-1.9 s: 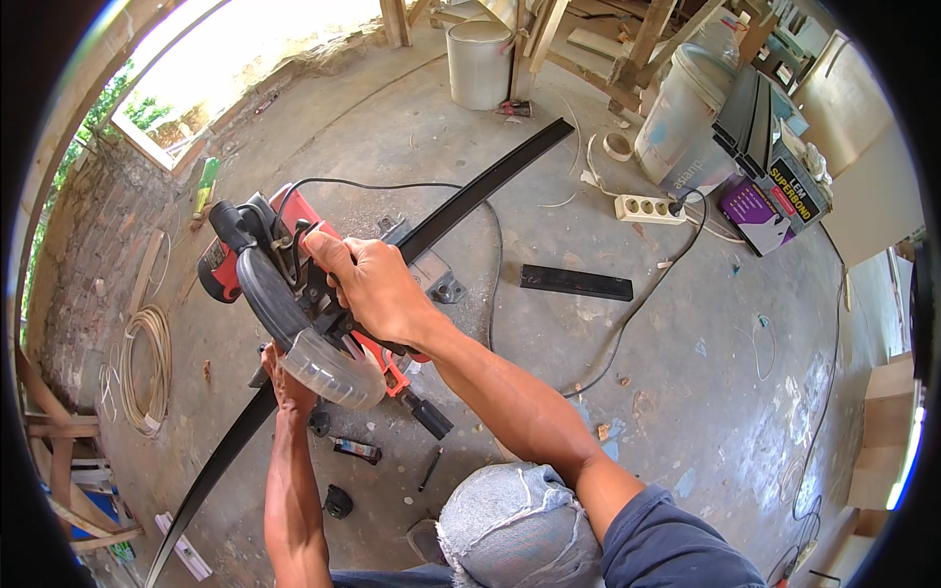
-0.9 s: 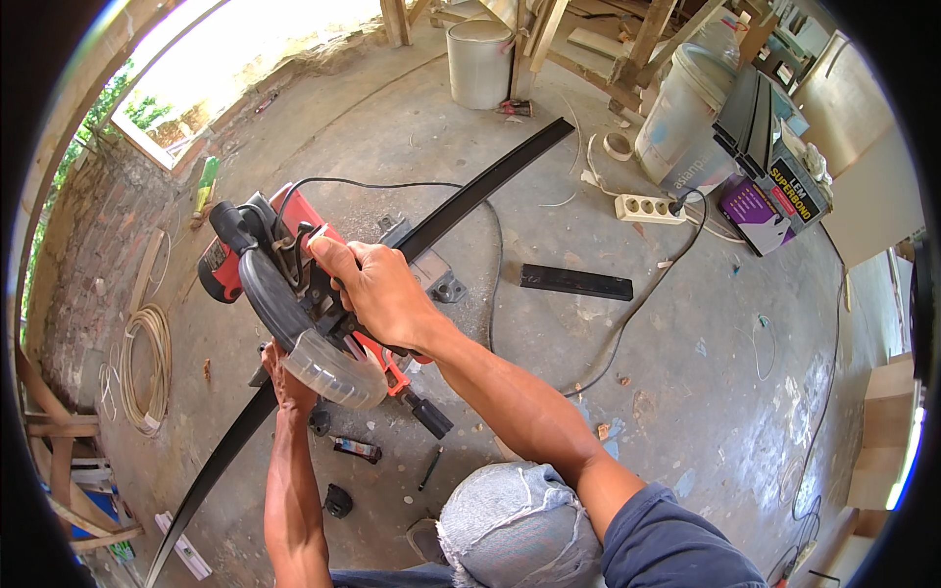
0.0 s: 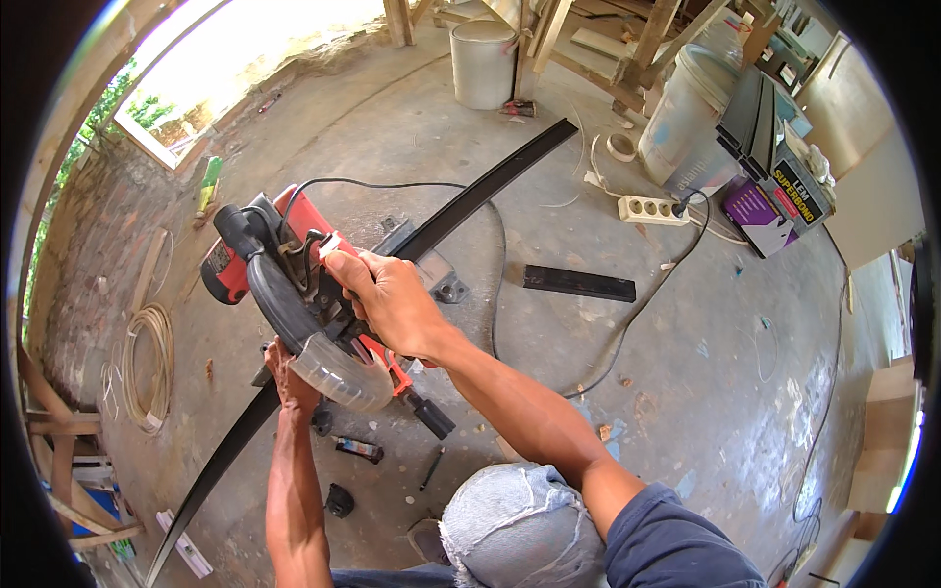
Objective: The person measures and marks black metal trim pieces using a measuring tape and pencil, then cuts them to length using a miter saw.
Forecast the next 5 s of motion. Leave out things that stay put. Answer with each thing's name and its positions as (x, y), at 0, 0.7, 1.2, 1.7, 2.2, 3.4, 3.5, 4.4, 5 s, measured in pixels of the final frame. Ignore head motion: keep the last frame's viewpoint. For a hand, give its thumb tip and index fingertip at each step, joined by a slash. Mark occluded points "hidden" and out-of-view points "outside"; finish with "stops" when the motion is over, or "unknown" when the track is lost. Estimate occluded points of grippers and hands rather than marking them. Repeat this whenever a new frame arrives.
red and black miter saw: (307, 303) (314, 299) (315, 301) (315, 304) (309, 301) (307, 300) (308, 299) (308, 300) (275, 309)
long black metal trim: (254, 416) (257, 413) (257, 413) (257, 416) (256, 416) (256, 414) (256, 414) (255, 414) (235, 425)
left hand: (321, 365)/(307, 348) (326, 363)/(312, 347) (325, 363)/(311, 348) (323, 364)/(310, 347) (323, 362)/(313, 350) (321, 361)/(307, 342) (322, 360)/(307, 342) (319, 363)/(303, 343) (295, 374)/(283, 357)
right hand: (335, 253)/(356, 291) (344, 253)/(365, 296) (349, 257)/(370, 302) (346, 257)/(365, 300) (333, 246)/(354, 289) (330, 243)/(355, 287) (331, 244)/(355, 287) (334, 247)/(355, 284) (295, 259)/(323, 296)

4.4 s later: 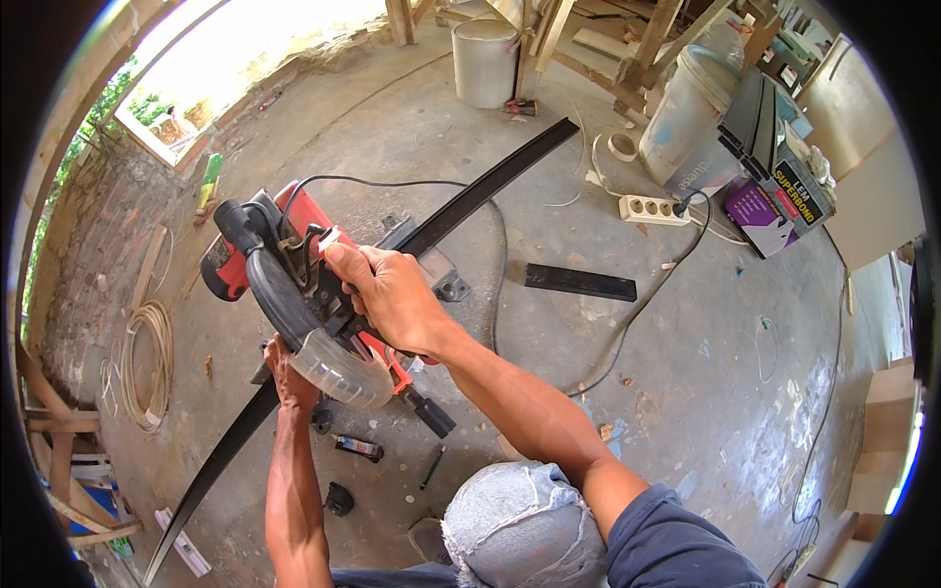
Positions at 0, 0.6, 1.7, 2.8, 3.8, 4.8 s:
red and black miter saw: (307, 300) (274, 309) stops
long black metal trim: (254, 415) (235, 425) stops
left hand: (319, 363)/(303, 343) (295, 374)/(282, 357) (290, 373)/(273, 356) (293, 379)/(272, 354) (288, 376)/(270, 354) (281, 370)/(268, 358)
right hand: (333, 247)/(355, 285) (295, 259)/(322, 296) (291, 260)/(317, 298) (294, 258)/(318, 296) (305, 270)/(324, 306) (317, 288)/(336, 321)

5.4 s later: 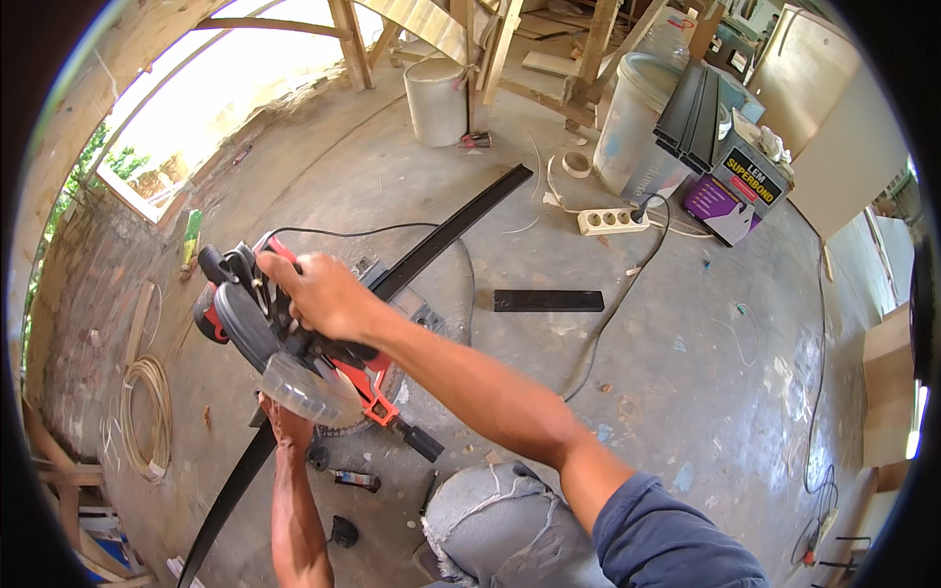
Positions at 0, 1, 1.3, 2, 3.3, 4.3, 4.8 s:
red and black miter saw: (294, 338) (279, 312) (267, 303) stops
long black metal trim: (254, 456) (258, 464) (242, 480) (223, 505) stops
shorter black metal trim: (448, 232) (448, 232) (448, 232) (446, 246) (108, 528) (122, 505) (176, 469)
black and yellow tape measure: (344, 532) (344, 532) (344, 532) (344, 532) (344, 532) (371, 528) (257, 452)
left hand: (316, 403)/(301, 379) (309, 411)/(301, 391) (288, 428)/(277, 408) (344, 449)/(326, 428) (117, 500)/(127, 475) (139, 478)/(161, 475) (235, 457)/(233, 459)
right hand: (266, 261)/(295, 300) (215, 182)/(228, 205) (384, 209)/(388, 214) (455, 233)/(462, 239) (213, 497)/(190, 419) (386, 543)/(370, 506) (264, 472)/(243, 419)

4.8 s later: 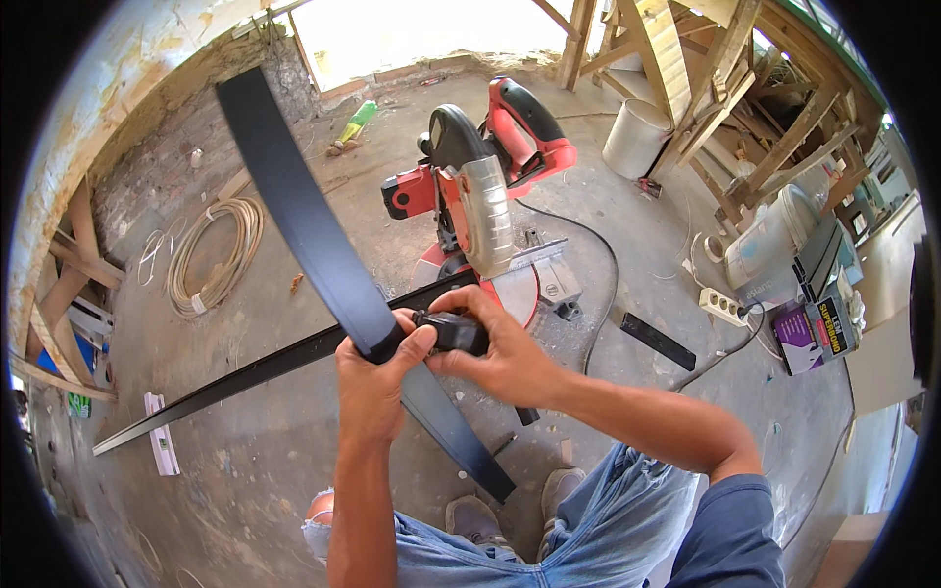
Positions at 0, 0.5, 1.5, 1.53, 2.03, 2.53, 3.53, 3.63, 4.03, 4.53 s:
shorter black metal trim: (357, 306) (302, 318) (281, 323) (279, 325) (261, 348) (315, 369) (318, 354) stops
black and yellow tape measure: (456, 334) (490, 340) (430, 352) (429, 353) (489, 364) (566, 316) (580, 293) stops
left hand: (427, 327)/(414, 329) (369, 318)/(353, 316) (278, 328)/(347, 310) (277, 329)/(346, 311) (225, 335)/(279, 320) (163, 380)/(193, 368) (152, 377)/(176, 369) stops
right hand: (439, 357)/(439, 299) (475, 360)/(468, 320) (412, 358)/(418, 335) (411, 357)/(417, 334) (482, 373)/(479, 345) (555, 332)/(547, 305) (560, 321)/(555, 293) unknown

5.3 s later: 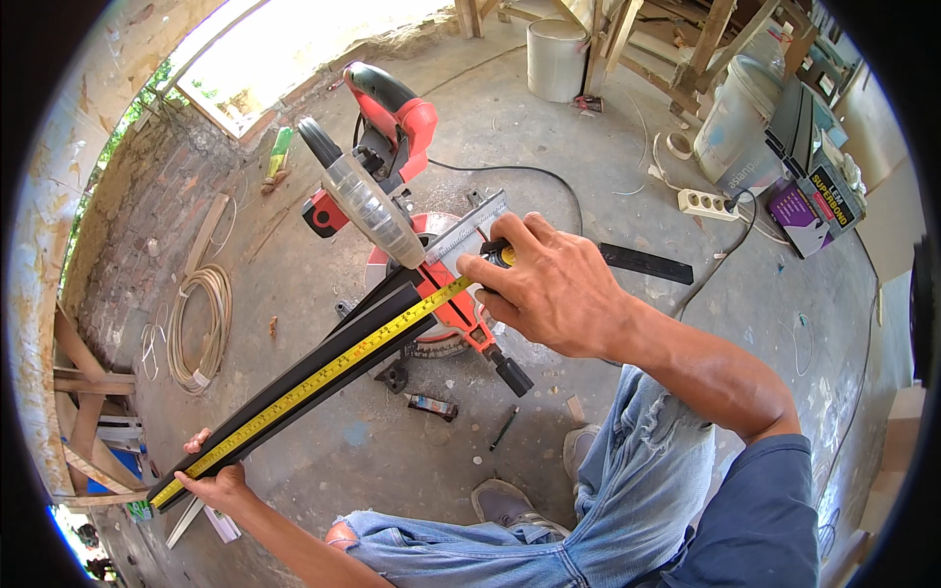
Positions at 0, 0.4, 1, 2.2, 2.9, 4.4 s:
shorter black metal trim: (301, 391) (302, 391) (302, 390) (302, 387) (301, 388) (253, 445)
black and yellow tape measure: (500, 256) hidden hidden (500, 253) (499, 254) (611, 312)
left hand: (175, 465)/(188, 450) (175, 465)/(188, 448) (175, 464)/(189, 447) (175, 463)/(189, 446) (176, 464)/(189, 447) (167, 470)/(202, 436)

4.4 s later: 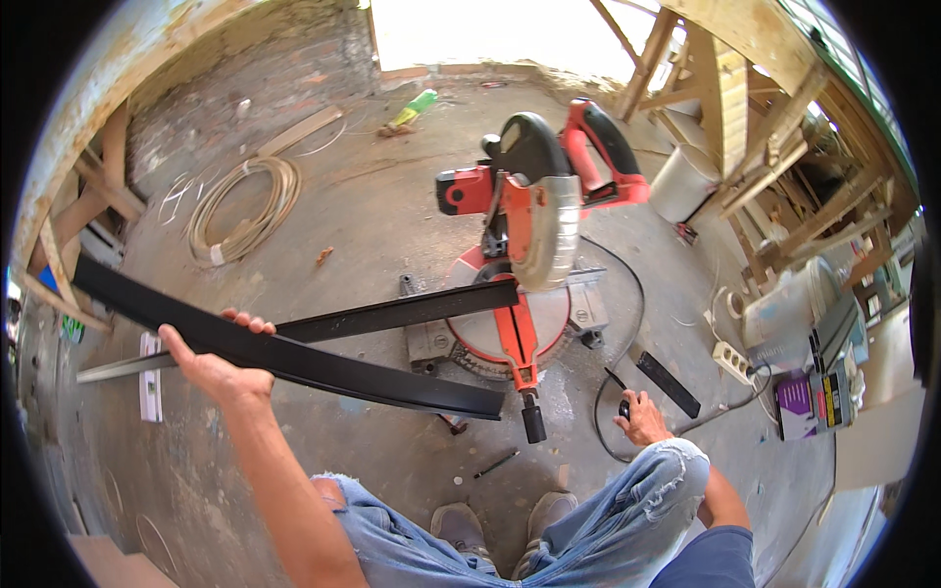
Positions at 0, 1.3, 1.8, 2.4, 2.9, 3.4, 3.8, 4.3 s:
long black metal trim: (316, 328) (283, 315) (266, 299) (288, 287) stops
shorter black metal trim: (279, 357) (240, 367) (232, 358) (342, 339) (377, 334) (362, 333) (379, 327) (386, 324)
left hand: (162, 323)/(226, 314) (134, 348)/(195, 329) (140, 349)/(201, 326) (228, 348)/(264, 328) (399, 310)/(390, 286) (451, 334)/(466, 311) (459, 324)/(472, 311) (483, 324)/(489, 308)
right hand: (618, 423)/(623, 397) (377, 306)/(364, 284) (355, 280)/(354, 264) (392, 350)/(383, 316) (401, 341)/(395, 321) (384, 332)/(385, 322) (413, 377)/(408, 362) (573, 123)/(589, 119)

